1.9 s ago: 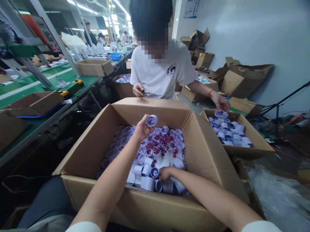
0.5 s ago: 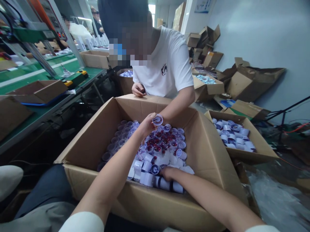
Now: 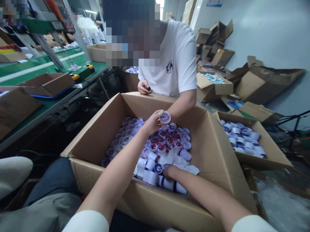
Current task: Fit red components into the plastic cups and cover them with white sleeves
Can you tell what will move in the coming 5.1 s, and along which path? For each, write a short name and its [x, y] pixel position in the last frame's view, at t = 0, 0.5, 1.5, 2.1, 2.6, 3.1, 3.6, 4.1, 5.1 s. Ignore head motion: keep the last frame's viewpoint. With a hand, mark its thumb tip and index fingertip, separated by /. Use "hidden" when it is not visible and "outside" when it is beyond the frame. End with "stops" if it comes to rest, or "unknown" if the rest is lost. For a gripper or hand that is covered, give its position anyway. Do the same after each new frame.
white-sleeved purple plastic cup: [165, 118] [165, 122] [167, 130] [161, 124] [162, 125] [165, 127] [166, 128] [167, 129] [170, 131]
small red component: hidden [163, 144] [177, 131] [183, 127] [174, 132] stops

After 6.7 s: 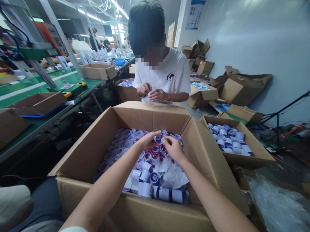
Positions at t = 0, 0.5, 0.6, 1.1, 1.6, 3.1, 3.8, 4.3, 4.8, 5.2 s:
white-sleeved purple plastic cup: [159, 139] [161, 141] [161, 141] [161, 141] [162, 142] [163, 139] [162, 137] [160, 140] [163, 142] [164, 144]
left hand: [162, 132]/[162, 134] [164, 134]/[163, 137] [165, 134]/[163, 137] [165, 135]/[163, 138] [166, 136]/[165, 137] [169, 139]/[164, 139] [167, 139]/[164, 138] unknown

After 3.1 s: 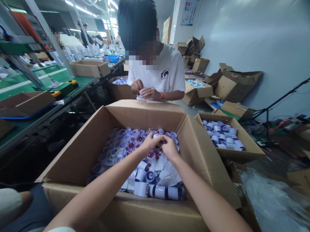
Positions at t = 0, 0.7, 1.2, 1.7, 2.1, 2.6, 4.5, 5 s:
white-sleeved purple plastic cup: [157, 138] [157, 136] [154, 139] [157, 141] [158, 143] [161, 132] hidden hidden
white-sleeved purple plastic cup: [150, 176] [150, 176] [150, 176] [150, 176] [150, 176] [150, 176] [151, 176] [149, 153]

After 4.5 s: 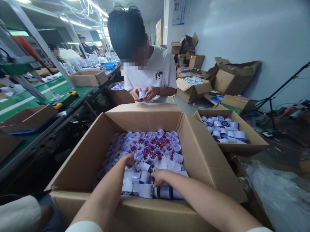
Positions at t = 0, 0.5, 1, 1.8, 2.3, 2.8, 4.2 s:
white-sleeved purple plastic cup: [154, 177] [150, 154] [150, 142] [150, 137] [150, 141] [149, 138] [144, 134]
right hand: [158, 189]/[154, 185] [151, 157]/[149, 150] [148, 145]/[145, 146] [155, 136]/[152, 134] [155, 140]/[152, 138] [156, 141]/[153, 139] [153, 134]/[155, 133]

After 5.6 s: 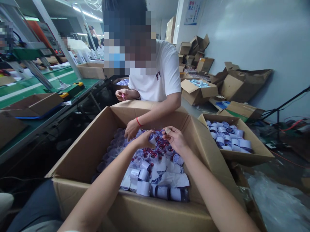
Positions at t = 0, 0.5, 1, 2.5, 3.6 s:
white-sleeved purple plastic cup: [153, 138] [156, 137] [152, 132] [155, 136] [160, 137]
small red component: [164, 131] [162, 132] [170, 132] hidden hidden
left hand: [154, 149]/[157, 134] [155, 145]/[160, 133] [153, 125]/[154, 128] [159, 126]/[159, 132] [163, 128]/[162, 133]
right hand: [166, 129]/[165, 130] [161, 133]/[161, 135] [171, 127]/[171, 129] [157, 141]/[155, 135] [160, 137]/[162, 135]

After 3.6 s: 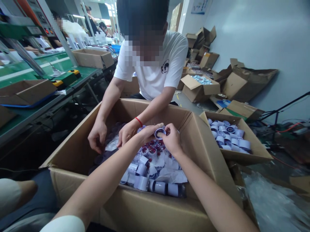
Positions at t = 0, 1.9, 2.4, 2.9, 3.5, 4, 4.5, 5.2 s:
white-sleeved purple plastic cup: [144, 160] hidden hidden hidden [150, 149] [154, 138] [156, 140] [154, 134]
left hand: [165, 124]/[163, 129] [151, 168]/[150, 166] [144, 168]/[146, 167] [144, 153]/[145, 152] [155, 145]/[162, 137] [157, 136]/[164, 129] [158, 139]/[163, 128] [152, 141]/[157, 131]
right hand: [160, 133]/[163, 132] [162, 142]/[165, 147] [155, 171]/[151, 165] [153, 166]/[150, 165] [166, 134]/[163, 131] [164, 134]/[165, 133] [166, 131]/[169, 133] [162, 138]/[164, 137]

